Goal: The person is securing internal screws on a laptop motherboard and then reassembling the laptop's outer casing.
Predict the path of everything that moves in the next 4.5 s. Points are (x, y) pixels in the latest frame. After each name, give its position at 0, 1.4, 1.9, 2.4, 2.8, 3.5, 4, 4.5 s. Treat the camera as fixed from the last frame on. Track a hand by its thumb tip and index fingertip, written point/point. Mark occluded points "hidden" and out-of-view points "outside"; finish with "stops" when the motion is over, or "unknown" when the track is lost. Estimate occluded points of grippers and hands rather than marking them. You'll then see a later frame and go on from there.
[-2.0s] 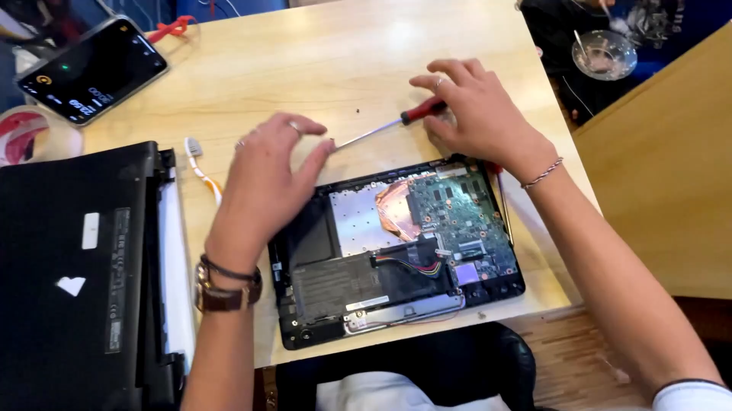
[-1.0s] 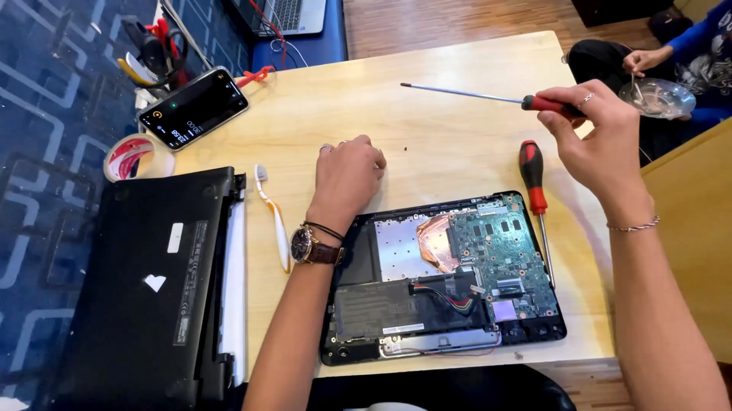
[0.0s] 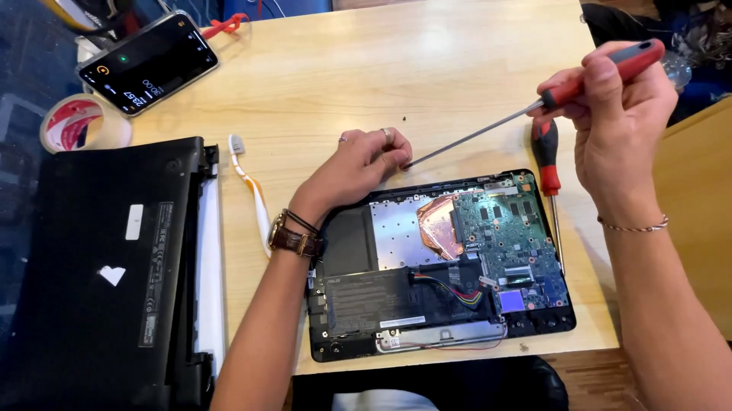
small red-handled screwdriver: (528, 110) (561, 106) (495, 98) (430, 135) (400, 111) stops
large black and red screwdriver: (551, 188) (551, 188) (551, 188) (551, 188) (570, 191) (608, 102) (583, 106) (580, 111)
tiny dark screw: (406, 167) (427, 159) hidden hidden hidden hidden (446, 166) (446, 170)
left hand: (405, 151)/(404, 165) (417, 156)/(418, 169) (356, 145)/(363, 155) (339, 139)/(349, 148) (397, 155)/(398, 162) (436, 162)/(435, 173) stops
right hand: (598, 56)/(589, 64) (650, 69)/(647, 54) (540, 67)/(536, 70) (476, 111)/(478, 100) (524, 146)/(561, 112) (727, 44)/(661, 42) (707, 68)/(629, 60) (702, 76)/(636, 62)

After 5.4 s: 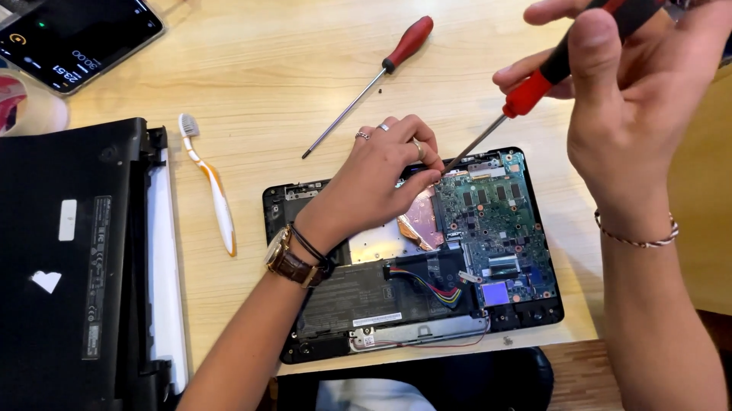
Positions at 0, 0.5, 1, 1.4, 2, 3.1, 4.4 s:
large black and red screwdriver: (528, 92) (535, 90) (503, 104) (485, 119) (495, 109) (505, 100) (502, 118)
left hand: (439, 171)/(435, 179) (429, 170)/(439, 186) (421, 171)/(436, 184) (425, 174)/(434, 185) (432, 186)/(436, 182) (459, 177)/(463, 179) (450, 174)/(440, 179)
right hand: (595, 17)/outside (577, 17)/outside (550, 46)/outside (523, 101)/(586, 35) (501, 87)/(610, 30) (447, 142)/(444, 62) (432, 141)/(454, 46)

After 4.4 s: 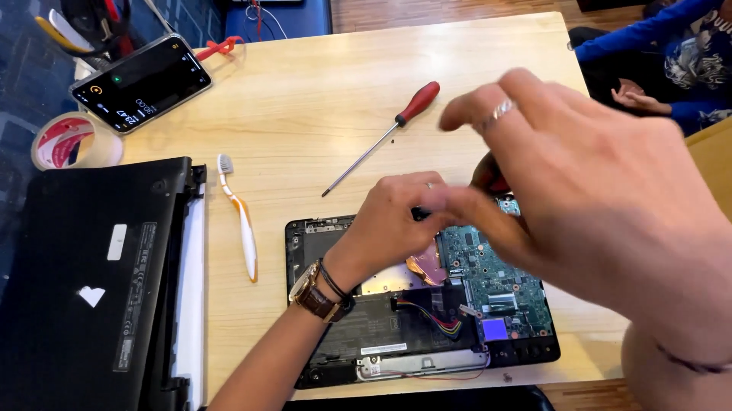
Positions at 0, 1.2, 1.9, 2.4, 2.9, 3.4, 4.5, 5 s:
large black and red screwdriver: (486, 180) (479, 174) (474, 181) (479, 186) (463, 195) (474, 185) (440, 101) (494, 65)
left hand: (455, 214)/(445, 219) (456, 208)/(460, 212) (461, 210)/(453, 207) (473, 224)/(463, 200) (458, 212)/(455, 214) (436, 191)/(447, 177) (356, 149)/(358, 148) (384, 150)/(381, 158)
right hand: (439, 188)/(457, 118) (445, 188)/(465, 122) (472, 190)/(465, 131) (472, 194)/(500, 140) (476, 172)/(465, 176) (491, 183)/(476, 159) (465, 92)/(466, 67) (534, 50)/(556, 12)

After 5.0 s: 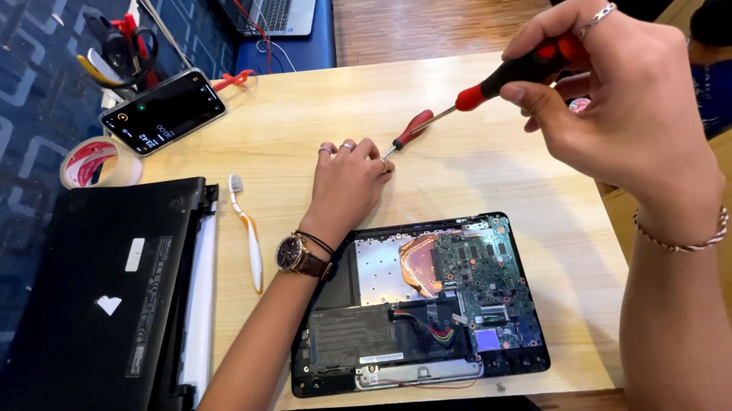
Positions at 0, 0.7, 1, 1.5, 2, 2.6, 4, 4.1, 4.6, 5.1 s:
large black and red screwdriver: (475, 96) (467, 134) (461, 133) (453, 134) (450, 135) (442, 149) (484, 125) (485, 127) (490, 126) (542, 150)
tiny dark screw: (379, 163) (370, 163) (363, 153) (357, 150) (352, 149) (349, 151) (371, 165) (373, 166) (370, 168) (408, 185)
left hand: (383, 170)/(380, 177) (361, 149)/(364, 149) (363, 152)/(368, 151) (358, 150)/(362, 150) (355, 150)/(358, 152) (353, 152)/(360, 151) (368, 162)/(381, 170) (369, 161)/(384, 168) (381, 175)/(387, 198) (387, 199)/(399, 185)
right hand: (508, 84)/(523, 54) (518, 136)/(550, 81) (507, 138)/(540, 94) (504, 145)/(538, 106) (502, 151)/(538, 113) (489, 177)/(523, 141) (575, 81)/(591, 44) (578, 78)/(596, 47) (591, 83)/(592, 41) (632, 115)/(575, 114)

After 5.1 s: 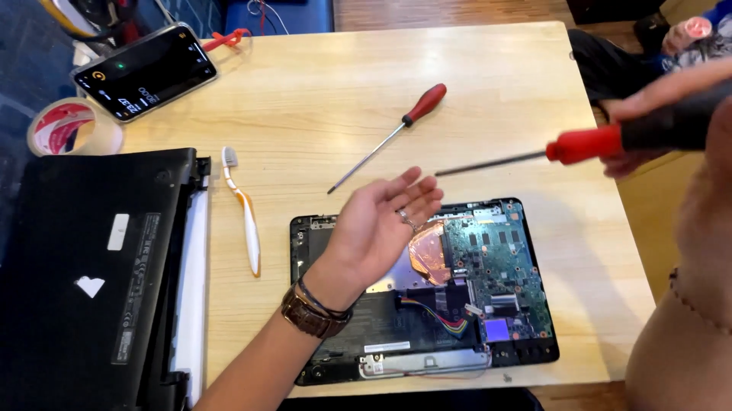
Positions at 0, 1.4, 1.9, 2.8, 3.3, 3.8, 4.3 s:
large black and red screwdriver: (591, 143) (720, 359) (714, 380) (705, 410) (701, 405) (693, 399) (695, 395)
left hand: (405, 187)/(417, 173) (473, 276)/(511, 256) (510, 302)/(568, 284) (496, 299)/(508, 295) (499, 317)/(509, 292) (520, 319)/(518, 283) (503, 315)/(514, 290)
right hand: (715, 108)/(632, 104) outside/(709, 374) unknown

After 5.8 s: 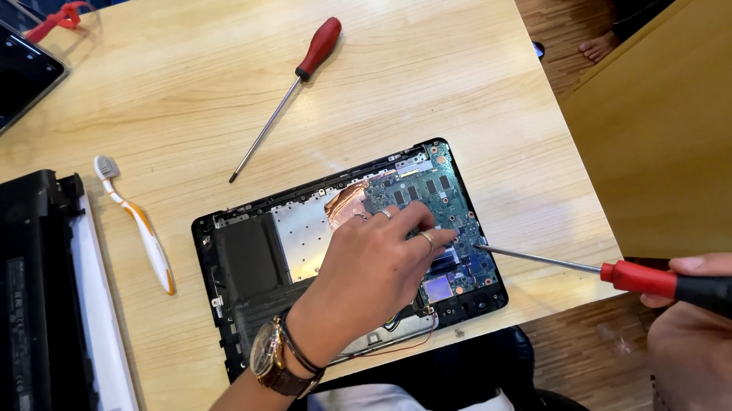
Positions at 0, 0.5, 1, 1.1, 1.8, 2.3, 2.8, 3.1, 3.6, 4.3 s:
large black and red screwdriver: (633, 276) (651, 285) (669, 340) (675, 357) (562, 329) (557, 318) (536, 303) (528, 285) (512, 256) (525, 283)
left hand: (436, 243)/(446, 238) (419, 250)/(437, 249) (494, 264)/(489, 270) (513, 285)/(511, 291) (492, 276)/(492, 280) (448, 213)/(456, 224) (441, 212)/(447, 227) (443, 214)/(446, 232) stops
right hand: (681, 263)/(648, 288) (712, 278)/(709, 277) (663, 326)/(678, 308) (605, 313)/(617, 292) (505, 276)/(515, 278) (525, 295)/(531, 289) (514, 297)/(507, 277) (511, 289)/(527, 277) (498, 282)/(536, 268) (505, 283)/(506, 286)

